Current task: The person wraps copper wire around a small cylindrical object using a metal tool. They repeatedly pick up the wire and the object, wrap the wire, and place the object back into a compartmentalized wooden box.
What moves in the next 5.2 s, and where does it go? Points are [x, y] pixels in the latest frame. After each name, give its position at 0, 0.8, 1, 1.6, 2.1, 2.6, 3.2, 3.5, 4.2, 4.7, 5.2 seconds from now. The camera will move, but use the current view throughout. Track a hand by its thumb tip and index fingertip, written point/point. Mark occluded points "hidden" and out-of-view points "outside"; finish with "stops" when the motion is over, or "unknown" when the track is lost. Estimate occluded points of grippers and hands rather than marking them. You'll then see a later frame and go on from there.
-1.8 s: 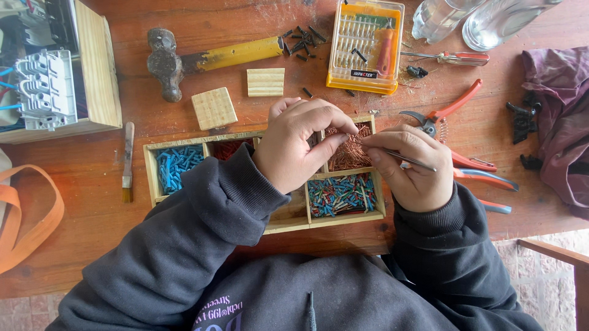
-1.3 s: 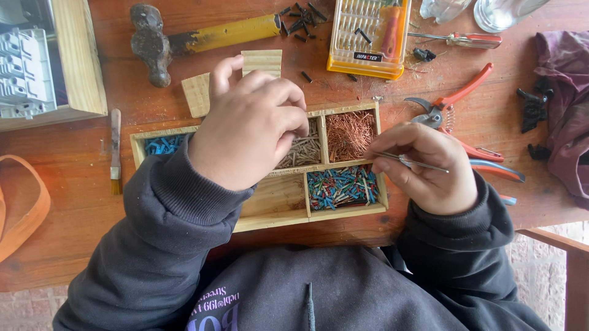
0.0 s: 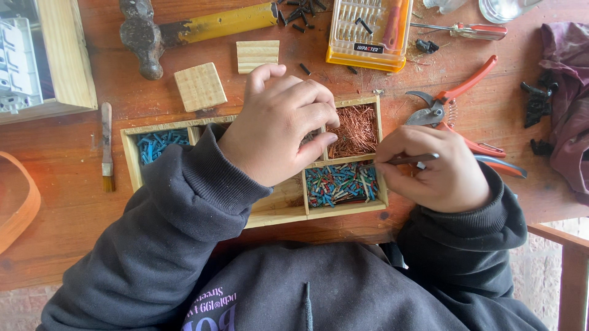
metal tweezers: [410, 159] [426, 126] [424, 123] [428, 132] [428, 136] [428, 144] [421, 151] [416, 175] [429, 151] [426, 153] [420, 163]
small piece of sleeved copper wire: hidden [381, 139] [380, 136] [367, 132] [368, 133] [366, 133] [365, 138] [363, 142] [366, 136] [366, 138] [364, 132]
left hand: [332, 136]/[331, 126] [381, 144]/[369, 154] [377, 143]/[371, 153] [363, 138]/[357, 132] [365, 135]/[363, 133] [364, 134]/[362, 133] [361, 132]/[361, 133] [366, 134]/[359, 135] [367, 136]/[363, 133] [367, 136]/[361, 133] [364, 132]/[362, 128]
right hand: [379, 162]/[381, 163] [398, 124]/[414, 131] [397, 122]/[412, 131] [398, 135]/[402, 130] [401, 138]/[409, 132] [397, 140]/[410, 141] [386, 142]/[401, 151] [376, 149]/[383, 156] [399, 143]/[417, 147] [394, 142]/[412, 148] [382, 148]/[402, 152]

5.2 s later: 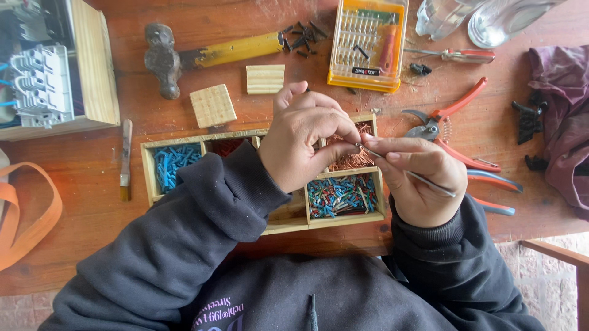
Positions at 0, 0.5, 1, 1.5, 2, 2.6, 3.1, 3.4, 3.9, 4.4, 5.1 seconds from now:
metal tweezers: [410, 173] [406, 178] [405, 172] [415, 166] [401, 167] [397, 166] [404, 172] [398, 171] [398, 168] [401, 167] [401, 157]
small piece of sleeved copper wire: [360, 145] [356, 143] [357, 145] [357, 138] [358, 137] [360, 139] [356, 130] [357, 133] [359, 141] stops
left hand: [360, 145]/[358, 141] [361, 144]/[353, 142] [363, 148]/[356, 143] [362, 137]/[359, 134] [360, 131]/[358, 125] [362, 137]/[359, 133] [356, 128]/[353, 126] [358, 130]/[355, 128] [362, 139]/[358, 133] [362, 140]/[356, 134] [357, 139]/[354, 133]
right hand: [376, 160]/[394, 163] [363, 161]/[375, 165] [371, 161]/[385, 162] [382, 155]/[393, 155] [363, 152]/[383, 153] [361, 147]/[374, 154] [367, 152]/[382, 161] [361, 149]/[376, 157] [360, 144]/[374, 151] [362, 143]/[377, 153] [394, 152]/[380, 147]

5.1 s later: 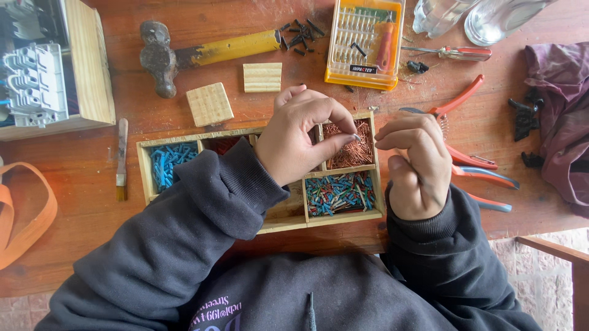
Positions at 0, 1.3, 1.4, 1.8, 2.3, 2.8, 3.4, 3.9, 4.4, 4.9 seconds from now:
metal tweezers: [399, 154] [394, 181] [393, 181] [384, 179] [416, 160] [416, 156] [421, 156] [421, 154] [415, 160] [421, 153]
left hand: [355, 136]/[352, 130] [363, 147]/[359, 140] [362, 147]/[357, 141] [358, 136]/[358, 136] [356, 136]/[360, 135] [359, 141]/[358, 136] [361, 142]/[363, 140] [359, 141]/[362, 140] [360, 143]/[361, 139] [356, 147]/[365, 144]
right hand: [393, 149]/[378, 144] [361, 147]/[357, 151] [361, 147]/[360, 152] [355, 145]/[370, 146] [385, 151]/[391, 138] [384, 147]/[397, 144] [388, 148]/[403, 151] [389, 147]/[402, 151] [378, 152]/[390, 152] [387, 150]/[399, 150]

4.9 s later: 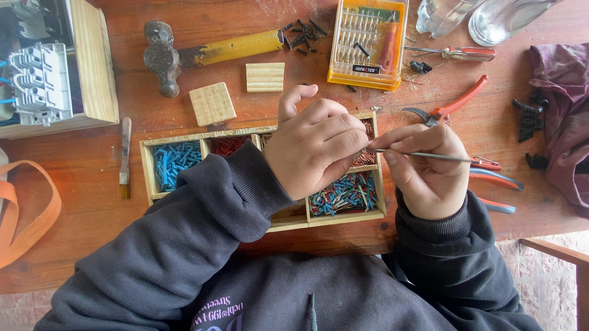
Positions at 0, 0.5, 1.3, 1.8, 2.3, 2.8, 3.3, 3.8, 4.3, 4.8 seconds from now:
metal tweezers: [424, 154] [423, 148] [416, 157] [413, 166] [425, 154] [421, 160] [417, 162] [410, 170] [432, 163] [393, 163]
small piece of sleeved copper wire: [367, 148] [366, 148] [362, 147] [362, 150] [365, 144] [366, 146] [364, 147] [362, 145] [366, 146] [353, 139]
left hand: [359, 148]/[367, 146] [362, 145]/[365, 144] [360, 145]/[363, 137] [365, 153]/[363, 138] [362, 143]/[364, 140] [360, 143]/[365, 141] [361, 142]/[365, 140] [358, 140]/[362, 140] [364, 144]/[361, 148] [357, 129]/[351, 136]
right hand: [390, 152]/[402, 152] [389, 147]/[403, 148] [381, 150]/[395, 157] [374, 150]/[385, 155] [393, 148]/[406, 151] [389, 154]/[403, 156] [384, 155]/[398, 157] [369, 151]/[384, 160] [399, 153]/[412, 157] [359, 150]/[379, 152]

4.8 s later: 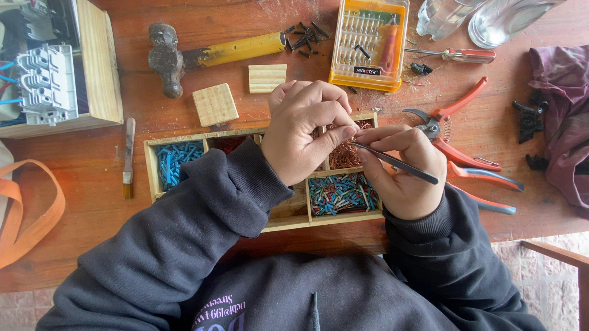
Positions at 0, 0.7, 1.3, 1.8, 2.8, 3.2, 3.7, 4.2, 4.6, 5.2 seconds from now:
left hand: [358, 127]/[353, 134] [361, 132]/[356, 137] [360, 133]/[352, 140] [353, 126]/[340, 136] [355, 135]/[345, 138] [355, 134]/[341, 138] [350, 132]/[337, 134] [352, 133]/[346, 135] stops

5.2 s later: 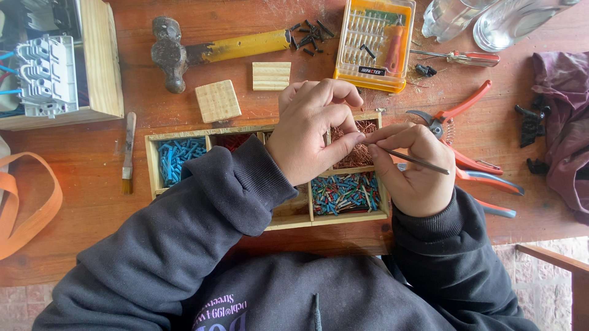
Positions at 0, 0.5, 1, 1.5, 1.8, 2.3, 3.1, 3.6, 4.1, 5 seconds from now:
metal tweezers: [408, 158] [420, 158] [415, 158] [416, 157] [413, 158] [405, 162] [444, 158] [409, 162] [404, 159] [402, 163]
right hand: [372, 144]/[385, 149] [384, 142]/[400, 147] [383, 146]/[400, 154] [382, 144]/[398, 154] [376, 146]/[385, 154] [366, 149]/[373, 157] [411, 147]/[428, 154] [367, 151]/[381, 151] [372, 147]/[382, 147] [367, 142]/[376, 148]

